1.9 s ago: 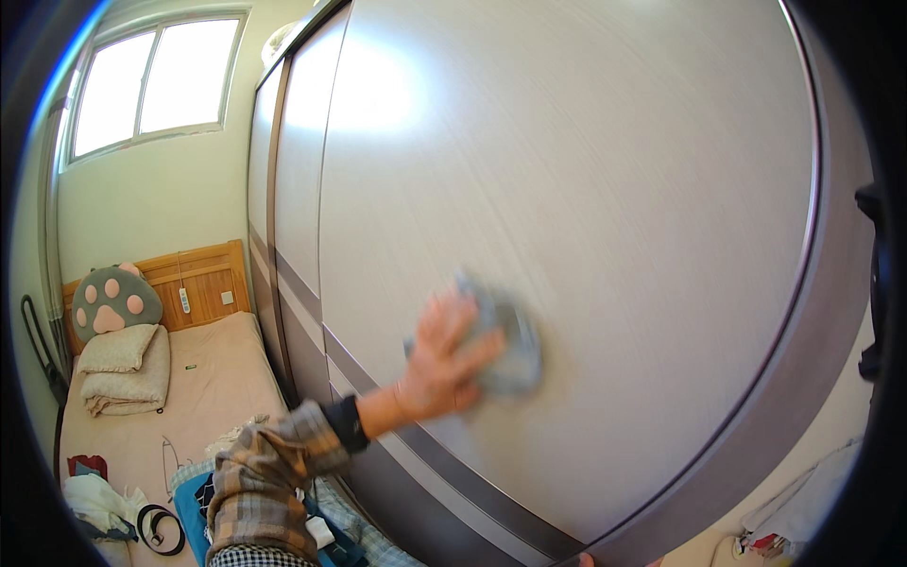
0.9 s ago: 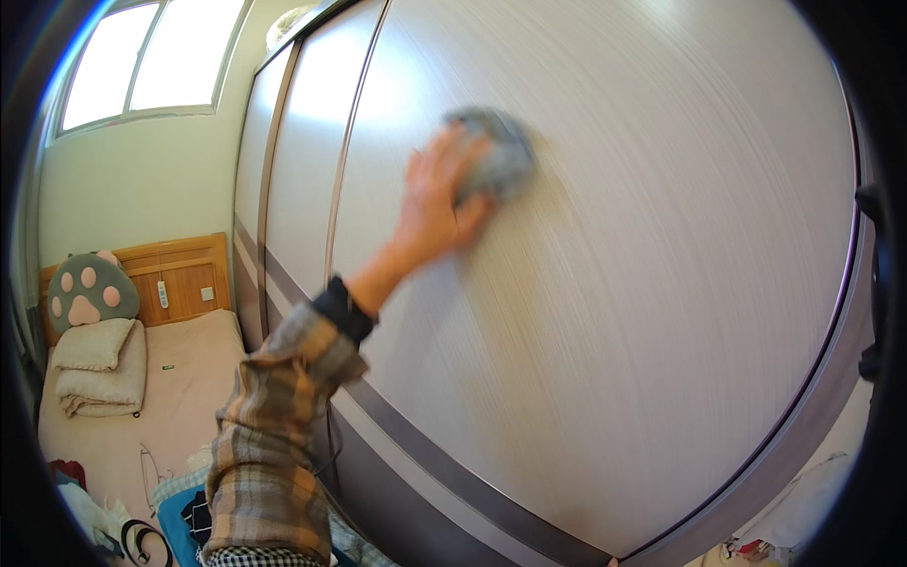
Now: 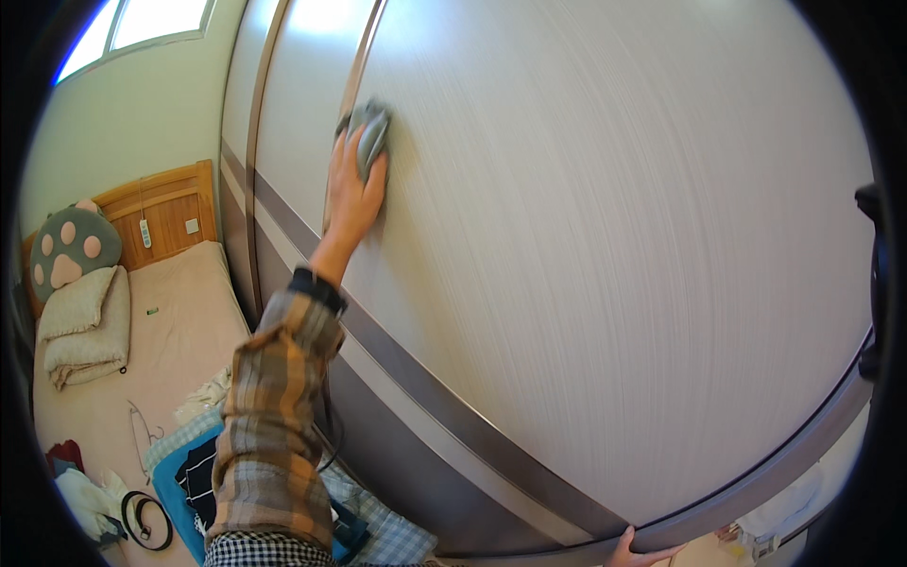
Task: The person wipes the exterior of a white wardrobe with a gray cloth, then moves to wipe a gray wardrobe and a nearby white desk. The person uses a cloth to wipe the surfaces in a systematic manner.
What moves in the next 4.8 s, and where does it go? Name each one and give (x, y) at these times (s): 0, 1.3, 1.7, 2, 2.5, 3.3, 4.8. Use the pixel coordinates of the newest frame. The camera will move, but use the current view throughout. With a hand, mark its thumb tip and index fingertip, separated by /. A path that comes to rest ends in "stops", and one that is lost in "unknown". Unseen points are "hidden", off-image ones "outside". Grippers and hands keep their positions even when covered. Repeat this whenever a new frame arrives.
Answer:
gray cloth: (366, 136) (647, 428) (696, 441) (560, 515) (489, 436) (375, 300) (424, 437)
left hand: (378, 167)/(361, 136) (630, 450)/(662, 415) (669, 473)/(704, 451) (549, 522)/(581, 522) (510, 451)/(488, 427) (380, 328)/(359, 304) (442, 453)/(416, 435)
right hand: (634, 529)/(688, 540) (603, 533)/(673, 538) (605, 533)/(677, 535) (614, 531)/(682, 534) (625, 529)/(687, 534) (638, 537)/(698, 550) (643, 535)/(695, 540)

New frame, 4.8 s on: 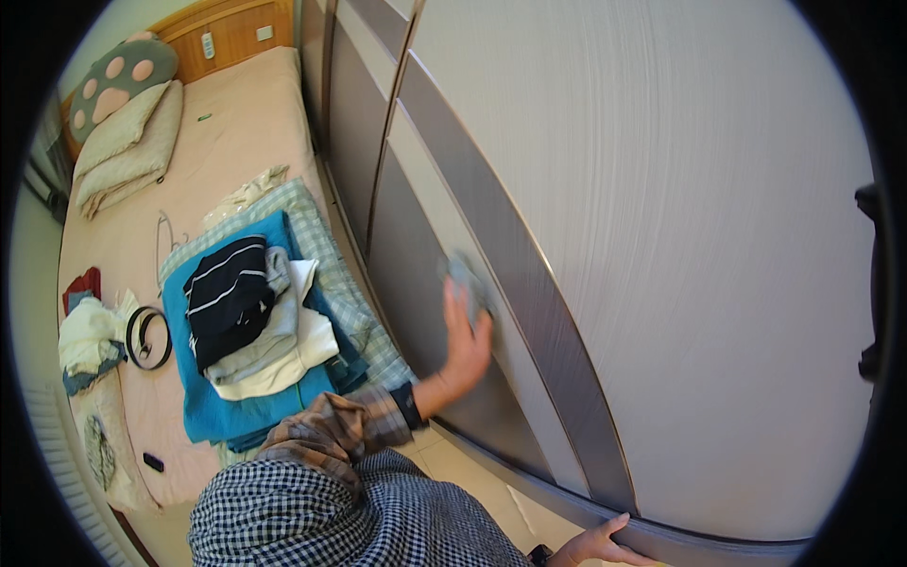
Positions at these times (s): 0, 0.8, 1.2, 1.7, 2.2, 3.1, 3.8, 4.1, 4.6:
gray cloth: (466, 288) (594, 462) (463, 327) (631, 471) (523, 427) (703, 544) hidden hidden (737, 545)
left hand: (479, 316)/(458, 283) (571, 473)/(605, 457) (475, 326)/(456, 310) (605, 492)/(634, 478) (524, 444)/(524, 417) (654, 553)/(688, 566) (575, 550)/(606, 541) (597, 541)/(626, 530) (609, 497)/(594, 491)
right hand: (628, 517)/(661, 552) (622, 514)/(660, 527) (594, 519)/(624, 507) (576, 523)/(607, 509) (553, 536)/(579, 523) (641, 558)/(682, 555) unknown

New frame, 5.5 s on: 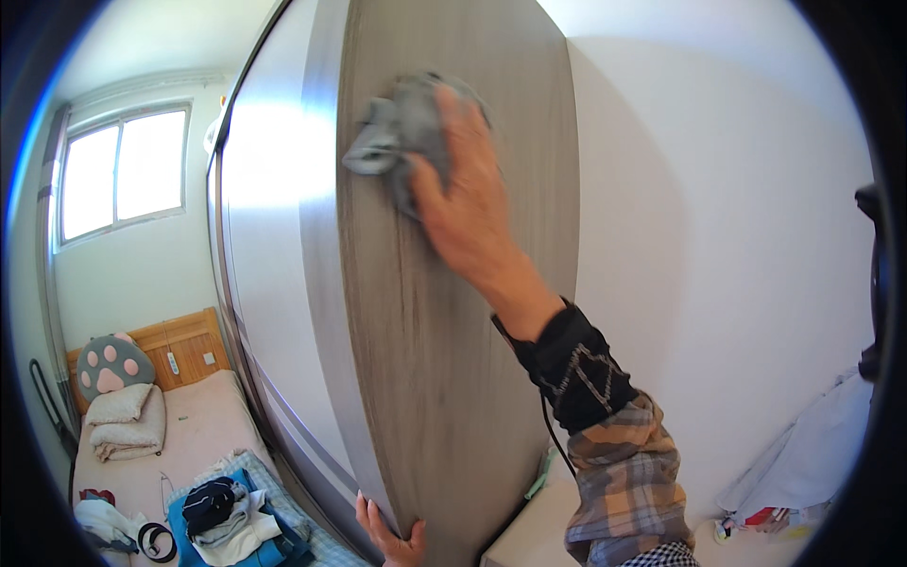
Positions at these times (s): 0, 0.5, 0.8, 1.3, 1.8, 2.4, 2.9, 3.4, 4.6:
gray cloth: (415, 139) (538, 123) (421, 89) (492, 158) (569, 211) (563, 293) (490, 296) (424, 334) (457, 445)
left hand: (422, 521)/(368, 500) (411, 525)/(357, 506) (398, 533)/(344, 517) (390, 536)/(342, 524) (399, 535)/(342, 522) (388, 538)/(334, 525) (400, 532)/(344, 517) (408, 529)/(354, 512) (375, 540)/(336, 517)
right hand: (420, 171)/(449, 106) (525, 111)/(531, 94) (424, 122)/(426, 71) (504, 180)/(516, 143) (561, 213)/(572, 197) (558, 297)/(568, 276) (486, 314)/(492, 271) (447, 343)/(421, 311) (455, 461)/(455, 422)

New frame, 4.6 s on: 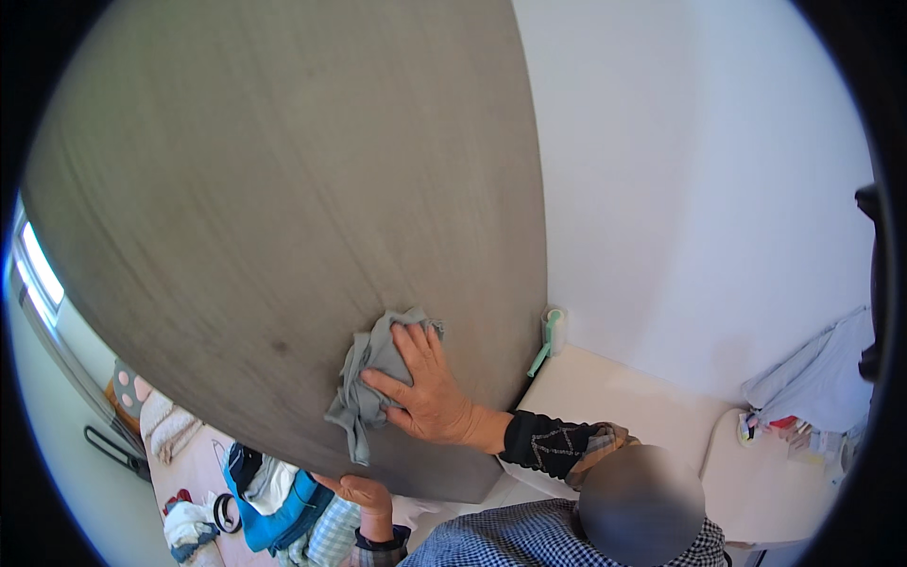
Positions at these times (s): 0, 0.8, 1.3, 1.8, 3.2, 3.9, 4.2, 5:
gray cloth: (380, 371) (449, 86) (504, 310) (538, 250) (373, 292) (433, 420) (490, 369) (524, 320)
left hand: (341, 481)/(306, 458) (329, 488)/(297, 463) (328, 488)/(295, 466) (334, 489)/(301, 466) (350, 482)/(317, 443) (370, 470)/(312, 450) (357, 468)/(306, 463) (335, 481)/(300, 477)
right hand: (389, 387)/(362, 346) (454, 118)/(467, 73) (490, 328)/(504, 297) (530, 254)/(539, 243) (369, 359)/(367, 299) (429, 440)/(441, 404) (478, 384)/(488, 366) (512, 336)/(517, 329)

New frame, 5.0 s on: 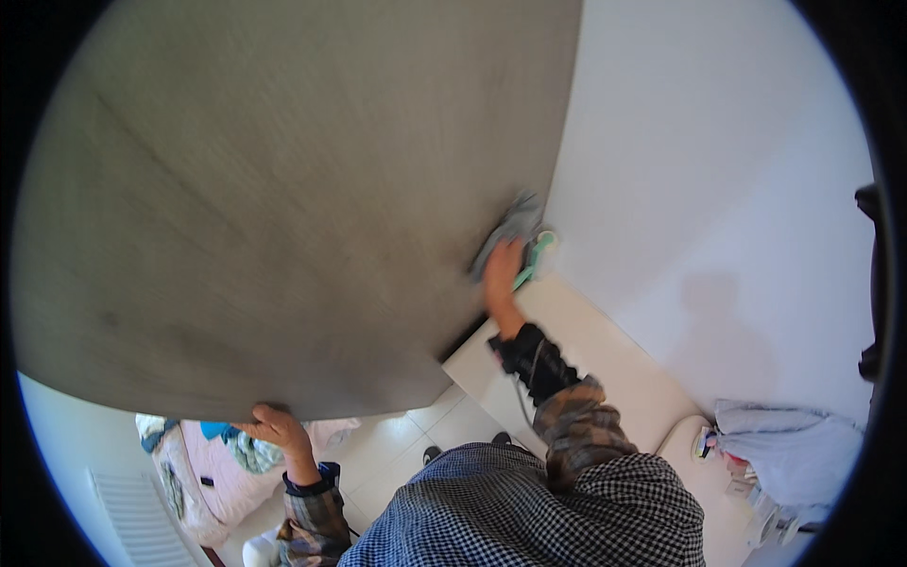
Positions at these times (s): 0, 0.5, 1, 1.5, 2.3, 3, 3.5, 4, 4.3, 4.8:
gray cloth: (510, 234) (411, 374) (316, 396) (205, 358) (578, 393) (531, 331) (513, 383) (622, 356) (603, 345) (537, 366)
left hand: (252, 405)/(223, 391) (263, 403)/(216, 395) (243, 428)/(212, 379) (273, 424)/(237, 392) (248, 425)/(195, 415) (225, 406)/(187, 412) (216, 408)/(180, 413) (222, 404)/(185, 411) (219, 401)/(181, 409) (229, 396)/(189, 403)
right hand: (491, 249)/(500, 242) (400, 377)/(398, 376) (315, 416)/(312, 380) (239, 386)/(192, 375) (572, 414)/(586, 387) (529, 351)/(520, 338) (517, 401)/(508, 387) (604, 368)/(612, 353) (596, 368)/(595, 347) (530, 389)/(531, 367)

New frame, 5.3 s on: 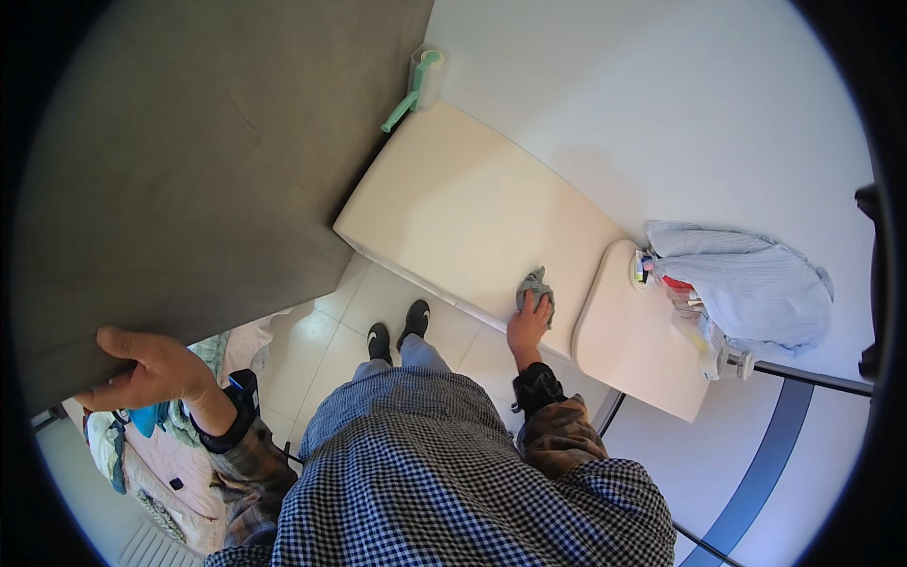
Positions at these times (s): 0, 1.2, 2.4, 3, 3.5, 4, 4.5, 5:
gray cloth: (534, 295) (585, 226) (569, 328) (601, 260) (629, 310) (614, 331) (608, 358) (652, 374)
left hand: (103, 319)/(73, 367) (444, 298)/(414, 240) (442, 293)/(415, 238) (456, 341)/(444, 313) (525, 357)/(520, 327) (520, 367)/(514, 340) (531, 370)/(524, 344) (518, 373)/(509, 348)
right hand: (515, 309)/(524, 287) (570, 242)/(577, 222) (566, 355)/(568, 333) (587, 282)/(592, 261) (615, 329)/(621, 309) (607, 352)/(611, 331) (604, 377)/(608, 357) (638, 377)/(652, 366)

